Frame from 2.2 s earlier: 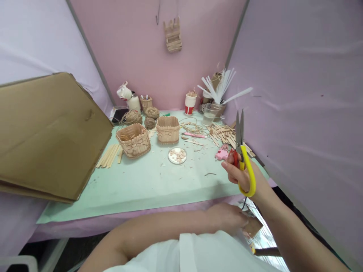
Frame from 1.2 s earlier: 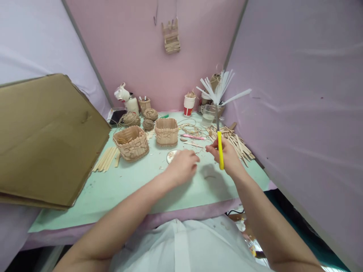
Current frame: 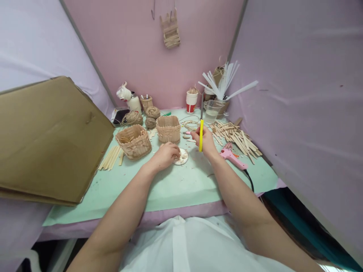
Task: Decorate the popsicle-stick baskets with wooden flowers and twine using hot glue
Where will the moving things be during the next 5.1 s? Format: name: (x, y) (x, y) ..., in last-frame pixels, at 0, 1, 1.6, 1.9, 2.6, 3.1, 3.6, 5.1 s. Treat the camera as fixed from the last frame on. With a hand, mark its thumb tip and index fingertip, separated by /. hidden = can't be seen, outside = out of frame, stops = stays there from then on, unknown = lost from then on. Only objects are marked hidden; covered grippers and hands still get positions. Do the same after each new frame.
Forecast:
yellow and red scissors: (201, 126) (197, 130) (197, 136) (198, 135) (189, 121) (187, 123) stops
small wooden flower pieces: hidden hidden (182, 153) (175, 145) (174, 144) (176, 142) (178, 145) (175, 142)
left hand: (174, 155)/(181, 158) (183, 157)/(184, 159) (182, 154)/(185, 154) (174, 148)/(178, 147) (173, 146)/(176, 146) (178, 145)/(177, 142) (180, 146)/(176, 143) (175, 140)/(175, 141)
right hand: (190, 132)/(197, 133) (192, 135)/(195, 135) (200, 140)/(204, 136) (202, 140)/(206, 136) (193, 122)/(196, 121) (183, 122)/(186, 127) (179, 145)/(177, 145) (184, 142)/(183, 143)

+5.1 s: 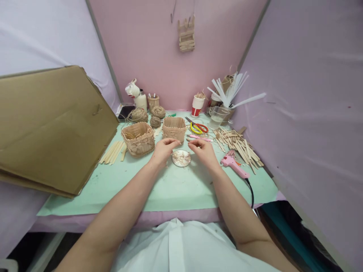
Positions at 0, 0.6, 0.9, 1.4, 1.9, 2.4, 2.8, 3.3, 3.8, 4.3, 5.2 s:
left hand: (181, 141)/(180, 142) (178, 141)/(177, 142) (178, 142)/(177, 143) (179, 142)/(177, 143) (180, 143)/(178, 144) (184, 145)/(180, 145) (186, 145)/(180, 141) (186, 146)/(179, 142) (186, 149)/(183, 146) (187, 146)/(185, 149) (188, 149)/(186, 151)
right hand: (189, 145)/(187, 145) (185, 150)/(184, 153) (184, 152)/(183, 155) (183, 150)/(183, 152) (187, 148)/(186, 151) (185, 144)/(184, 146) stops

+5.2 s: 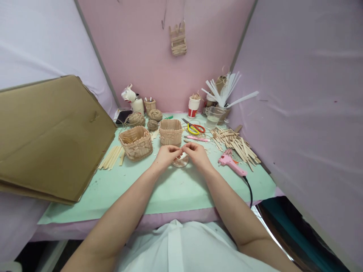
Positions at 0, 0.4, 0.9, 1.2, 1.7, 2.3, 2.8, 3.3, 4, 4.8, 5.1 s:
small wooden flower pieces: (181, 149) (181, 149) (180, 147) (177, 147) (180, 147) (179, 145) (173, 143) (177, 145) (178, 145) (174, 146) (174, 146)
left hand: (185, 151)/(184, 153) (185, 151)/(183, 152) (182, 147)/(180, 150) (180, 146)/(178, 148) (181, 149)/(180, 151) (178, 145)/(177, 147) (174, 143)/(174, 144) (177, 143)/(175, 144) (177, 144)/(177, 144) (176, 143)/(174, 144) (176, 143)/(174, 144)
right hand: (183, 147)/(182, 149) (183, 147)/(182, 148) (183, 146)/(182, 148) (184, 147)/(183, 149) (182, 145)/(180, 147) (180, 146)/(179, 148) (178, 155)/(176, 158) (180, 145)/(181, 147) (179, 145)/(179, 145) (187, 157)/(182, 160) (184, 159)/(181, 161)

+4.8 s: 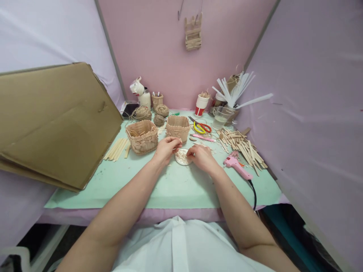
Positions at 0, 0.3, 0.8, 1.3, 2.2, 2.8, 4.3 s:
small wooden flower pieces: (180, 143) (181, 143) (181, 143) (181, 143) (186, 148) stops
left hand: (183, 140)/(181, 141) (183, 140)/(181, 141) (184, 140)/(181, 141) (184, 140)/(181, 141) (186, 146)/(184, 145) (187, 146)/(184, 145) (190, 149)/(186, 145)
right hand: (192, 155)/(187, 157) (189, 156)/(186, 159) (189, 156)/(186, 158) (193, 154)/(188, 156) (190, 146)/(188, 148) stops

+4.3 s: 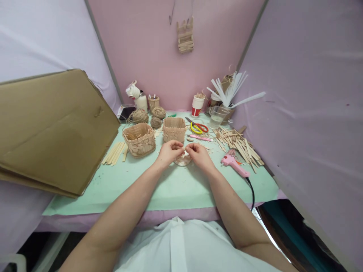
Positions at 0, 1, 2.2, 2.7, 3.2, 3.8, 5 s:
left hand: (187, 150)/(183, 146) (188, 151)/(183, 145) (180, 147)/(181, 143) (179, 147)/(181, 143) (184, 148)/(182, 145) stops
right hand: (186, 148)/(185, 150) (186, 149)/(185, 150) (189, 155)/(186, 157) (184, 160)/(184, 163) (185, 148)/(186, 148) (186, 151)/(186, 145) (185, 148)/(186, 146)

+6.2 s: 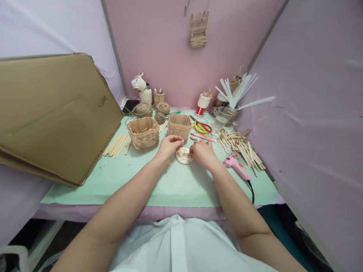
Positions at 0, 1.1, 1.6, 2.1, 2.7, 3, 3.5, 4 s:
left hand: (184, 142)/(182, 140) (189, 146)/(186, 143) (189, 145)/(186, 142) (190, 147)/(187, 142) (191, 145)/(185, 142) (191, 144)/(187, 143) (191, 144)/(188, 143) (188, 141)/(185, 140)
right hand: (194, 151)/(191, 154) (191, 145)/(190, 148) (190, 144)/(190, 148) (190, 145)/(190, 148) (190, 144)/(190, 148) (191, 144)/(191, 148) stops

